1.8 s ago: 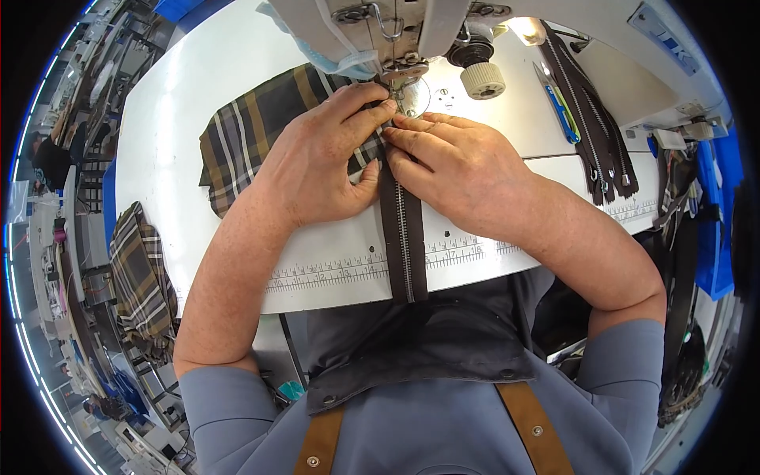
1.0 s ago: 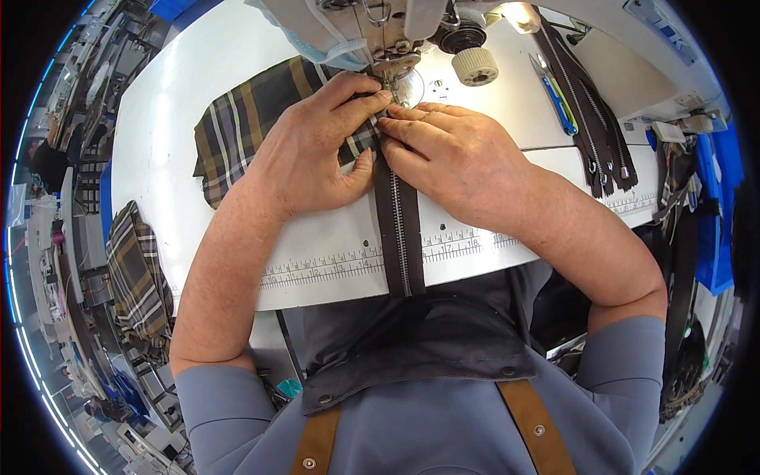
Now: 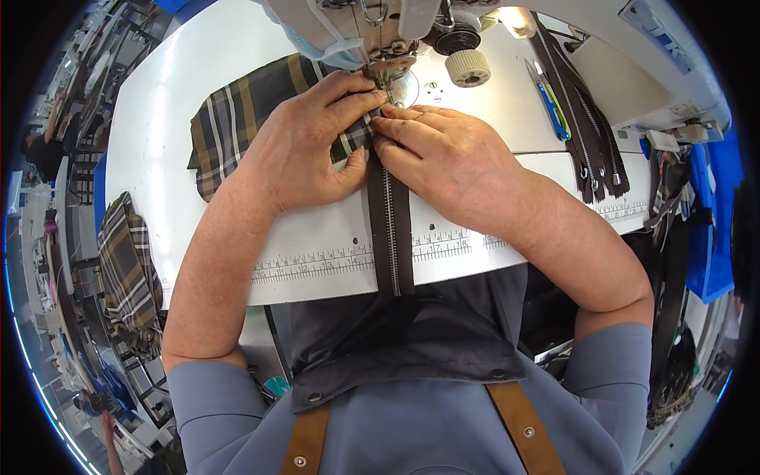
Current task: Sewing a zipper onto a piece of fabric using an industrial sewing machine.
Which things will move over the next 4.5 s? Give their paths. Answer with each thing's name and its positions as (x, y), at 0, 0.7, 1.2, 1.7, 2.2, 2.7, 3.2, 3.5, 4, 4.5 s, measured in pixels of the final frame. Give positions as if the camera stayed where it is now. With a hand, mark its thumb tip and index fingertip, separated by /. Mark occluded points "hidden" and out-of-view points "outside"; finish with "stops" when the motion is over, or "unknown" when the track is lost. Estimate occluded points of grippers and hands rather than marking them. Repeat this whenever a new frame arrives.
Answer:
plaid fabric piece: (261, 109) (261, 110) (263, 106) (264, 105) (257, 102) (264, 92) (259, 91) (238, 99) (245, 99) (246, 105)
dark brown metal-tooth zipper: (389, 208) (396, 200) (396, 201) (389, 202) (390, 201) (387, 196) (371, 206) (371, 204) (369, 210) (366, 210)
left hand: (347, 147)/(378, 96) (351, 149)/(379, 97) (350, 144)/(378, 97) (351, 145)/(374, 101) (345, 140)/(378, 95) (353, 110)/(369, 93) (343, 117)/(367, 94) (333, 118)/(364, 100) (349, 130)/(371, 108) (354, 127)/(378, 108)
right hand: (403, 166)/(399, 150) (439, 118)/(421, 108) (465, 23)/(440, 54) (460, 32)/(432, 65) (421, 124)/(418, 101) (426, 119)/(423, 94) (398, 190)/(385, 171) (400, 193)/(393, 168) (408, 213)/(393, 186) (404, 212)/(390, 185)

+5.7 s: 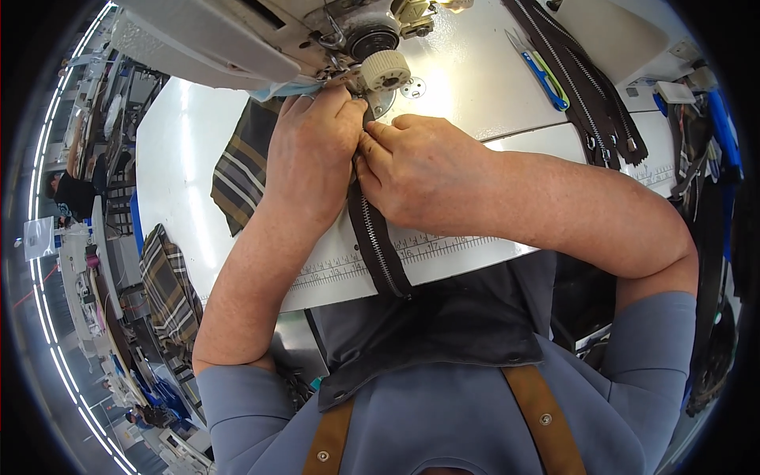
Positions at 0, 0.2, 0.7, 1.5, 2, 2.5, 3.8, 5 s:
plaid fabric piece: (249, 154) (251, 160) (270, 116) (294, 133) (316, 169) (322, 171) (326, 163) (264, 98)
dark brown metal-tooth zipper: (366, 214) (366, 216) (364, 220) (372, 219) (391, 207) (405, 221) (402, 280) (370, 161)
left hand: (350, 127)/(360, 105) (353, 128)/(359, 103) (334, 141)/(350, 120) (341, 192)/(349, 152) (327, 238)/(343, 214) (369, 231)/(395, 204) (391, 242)/(402, 206) (353, 130)/(359, 108)
right hand: (396, 186)/(388, 168) (394, 184)/(387, 166) (400, 202)/(397, 188) (397, 191)/(391, 173) (426, 274)/(404, 250) (420, 294)/(415, 274) (430, 289)/(415, 267) (402, 161)/(402, 152)

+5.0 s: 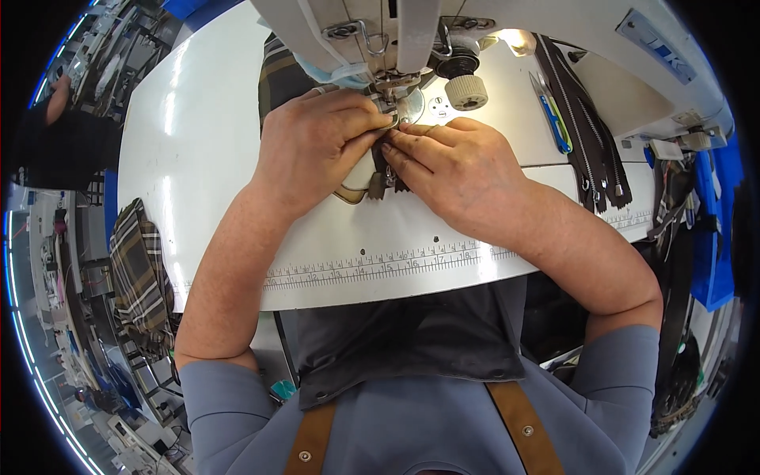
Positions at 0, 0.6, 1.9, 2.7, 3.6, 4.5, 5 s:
plaid fabric piece: (287, 83) (276, 93) (269, 121) (269, 100) (265, 102) (296, 123) (288, 89)
dark brown metal-tooth zipper: (382, 169) (385, 159) (390, 169) (389, 135) (387, 130) (388, 139) (384, 132)
left hand: (369, 136)/(381, 116) (366, 142)/(382, 126) (372, 134)/(384, 113) (368, 131)/(377, 116) (368, 131)/(377, 124) (320, 216)/(297, 221) (369, 119)/(361, 88)
right hand: (413, 174)/(416, 166) (419, 188)/(429, 186) (412, 169)/(414, 165) (413, 172)/(422, 169) (400, 181)/(399, 145) (399, 177)/(401, 135) (398, 176)/(397, 134)

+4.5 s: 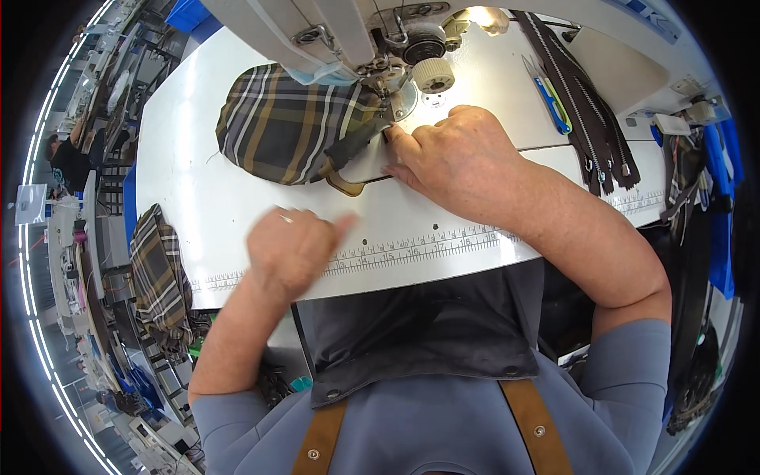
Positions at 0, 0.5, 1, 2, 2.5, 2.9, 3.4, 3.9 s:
plaid fabric piece: (297, 125) (287, 92) (295, 103) (259, 91) (272, 104) (283, 118) (281, 122) (264, 128)
dark brown metal-tooth zipper: (386, 133) (382, 127) (390, 135) (381, 114) stops
left hand: (325, 212)/(303, 218) (369, 115)/(359, 87) (390, 114)/(383, 93) (334, 136)/(347, 102) (351, 136)/(363, 112) (359, 140)/(378, 120) (359, 145)/(382, 119) (367, 120)/(370, 102)
right hand: (400, 170)/(399, 128) (399, 169)/(395, 128) (401, 169)/(397, 129) (390, 174)/(392, 133) (396, 176)/(411, 153) (390, 190)/(421, 172) (390, 186)/(425, 167) (390, 176)/(415, 139)

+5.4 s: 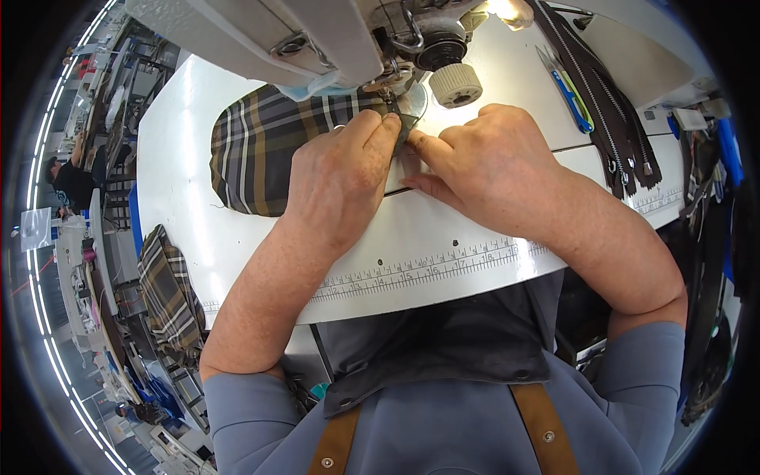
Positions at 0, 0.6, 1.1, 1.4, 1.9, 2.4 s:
right hand: (417, 182)/(441, 155) (448, 112)/(468, 104) (451, 88)/(466, 92) (449, 80)/(463, 84) (456, 72)/(448, 73) (459, 36)/(482, 88)

